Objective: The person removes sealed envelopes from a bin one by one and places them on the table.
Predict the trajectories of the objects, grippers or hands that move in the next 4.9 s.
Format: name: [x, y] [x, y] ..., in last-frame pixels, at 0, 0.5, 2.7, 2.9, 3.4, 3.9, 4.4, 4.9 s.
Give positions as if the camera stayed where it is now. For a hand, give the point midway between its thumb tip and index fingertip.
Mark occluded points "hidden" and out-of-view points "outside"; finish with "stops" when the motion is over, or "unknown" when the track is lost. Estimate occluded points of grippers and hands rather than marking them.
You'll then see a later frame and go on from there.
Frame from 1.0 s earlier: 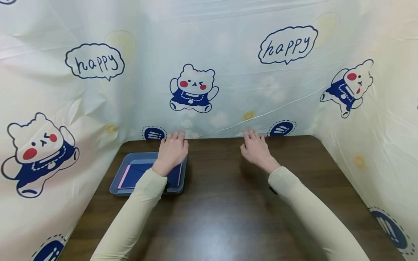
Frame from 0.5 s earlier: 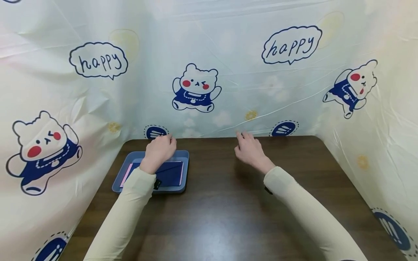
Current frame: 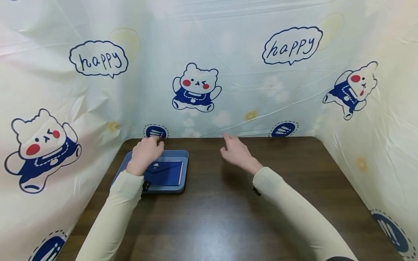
left hand: [154, 143] [142, 151] unknown
right hand: [217, 139] [200, 141] [168, 170] [167, 170] [166, 173] [163, 173] [162, 174] [166, 171]

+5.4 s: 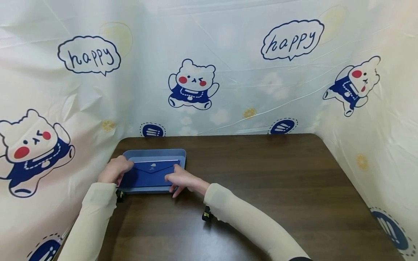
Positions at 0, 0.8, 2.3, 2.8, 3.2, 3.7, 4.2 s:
dark blue envelope: [150, 174] [150, 174] [152, 168] [151, 167] [151, 166] [152, 165] [155, 164]
right hand: [164, 173] [164, 171] [173, 162] [172, 159] [172, 161] [173, 161] [175, 164]

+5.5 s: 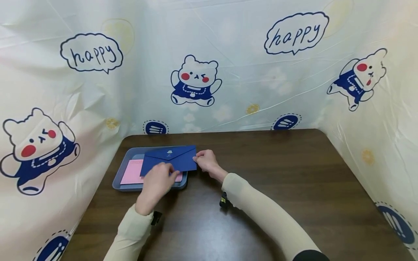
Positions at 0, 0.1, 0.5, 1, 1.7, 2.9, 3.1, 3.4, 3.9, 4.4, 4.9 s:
dark blue envelope: [169, 160] [171, 160] [175, 159] [186, 156] [198, 149] [219, 146] [221, 147] stops
left hand: [168, 173] [174, 179] [179, 185] stops
right hand: [188, 159] [189, 158] [194, 158] [204, 156] [216, 149] [237, 147] stops

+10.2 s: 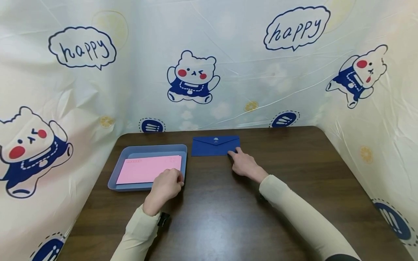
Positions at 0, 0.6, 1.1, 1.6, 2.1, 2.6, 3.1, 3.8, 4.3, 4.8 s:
left hand: [175, 185] [176, 185] [176, 185] [176, 185] [176, 185] [159, 168] [138, 161] [126, 157] [122, 164] [125, 166]
right hand: [226, 157] [226, 155] [226, 154] [224, 154] [221, 152] [213, 152] [189, 153] [169, 162] [165, 167] [162, 170]

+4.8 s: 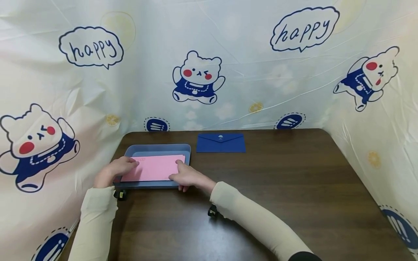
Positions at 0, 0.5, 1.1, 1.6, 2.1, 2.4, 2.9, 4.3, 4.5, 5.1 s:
right hand: [166, 169] [165, 170] [169, 159] [168, 162] [167, 162] [167, 167] [168, 169] [172, 167] stops

